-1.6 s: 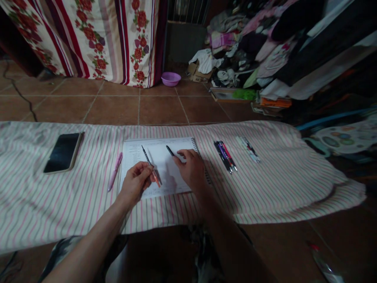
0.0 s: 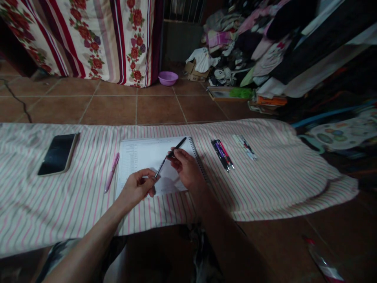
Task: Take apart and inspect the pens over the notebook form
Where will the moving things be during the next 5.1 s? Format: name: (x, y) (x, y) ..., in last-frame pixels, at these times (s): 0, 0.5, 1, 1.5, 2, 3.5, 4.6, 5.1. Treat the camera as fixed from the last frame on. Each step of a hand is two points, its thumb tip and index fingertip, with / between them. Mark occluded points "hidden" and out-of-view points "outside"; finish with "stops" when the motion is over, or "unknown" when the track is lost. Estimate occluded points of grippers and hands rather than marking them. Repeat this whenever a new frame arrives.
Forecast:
black pen barrel: (177, 147) (178, 147) (179, 147) (176, 147) (174, 148) (165, 150) (169, 150) (183, 146)
left hand: (159, 178)/(157, 181) (158, 178)/(158, 181) (158, 178)/(158, 180) (159, 175)/(158, 177) (160, 173)/(159, 177) (161, 171)/(157, 171) (159, 171)/(158, 172) (153, 170)/(152, 172)
right hand: (174, 150)/(173, 150) (174, 151)/(172, 149) (176, 150)/(174, 149) (172, 152)/(170, 150) (170, 153)/(168, 151) (161, 159)/(158, 157) (165, 154)/(164, 154) (178, 148)/(178, 149)

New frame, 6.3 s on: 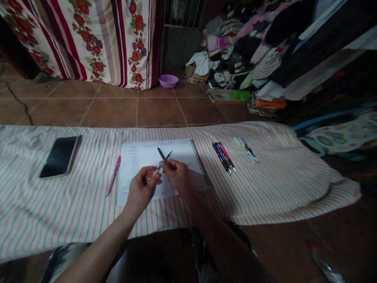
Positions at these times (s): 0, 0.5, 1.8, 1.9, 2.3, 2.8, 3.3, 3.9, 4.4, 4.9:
left hand: (160, 173)/(156, 170) (163, 174)/(162, 174) (161, 174)/(163, 174) (162, 174)/(164, 175) (162, 174)/(164, 179) (160, 173)/(163, 177) (160, 173)/(162, 181) (159, 172)/(162, 179) (160, 172)/(162, 182) (159, 171)/(160, 178)

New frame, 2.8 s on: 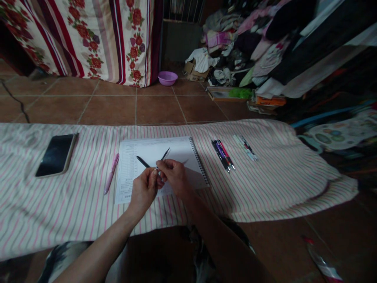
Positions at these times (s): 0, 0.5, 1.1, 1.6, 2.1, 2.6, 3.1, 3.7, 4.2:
black pen barrel: (145, 164) (145, 164) (145, 164) (145, 164) (145, 164) (145, 164) (145, 164) (139, 169) (142, 166)
thin pen refill with clear and orange end piece: (160, 164) (162, 164) (161, 163) (161, 163) (159, 161) (161, 163) (161, 161) (136, 161) (131, 161)
left hand: (159, 171)/(161, 175) (158, 170)/(161, 179) (158, 170)/(160, 177) (159, 170)/(160, 180) (157, 169)/(159, 176) (158, 169)/(159, 179) (157, 168)/(158, 181) (137, 166)/(141, 169) (133, 166)/(137, 170)
right hand: (157, 161)/(159, 170) (158, 162)/(160, 171) (156, 162)/(160, 170) (159, 162)/(161, 171) (154, 163)/(157, 168) (157, 164)/(161, 173) (156, 163)/(158, 171) (146, 174)/(146, 171) (149, 173)/(146, 173)

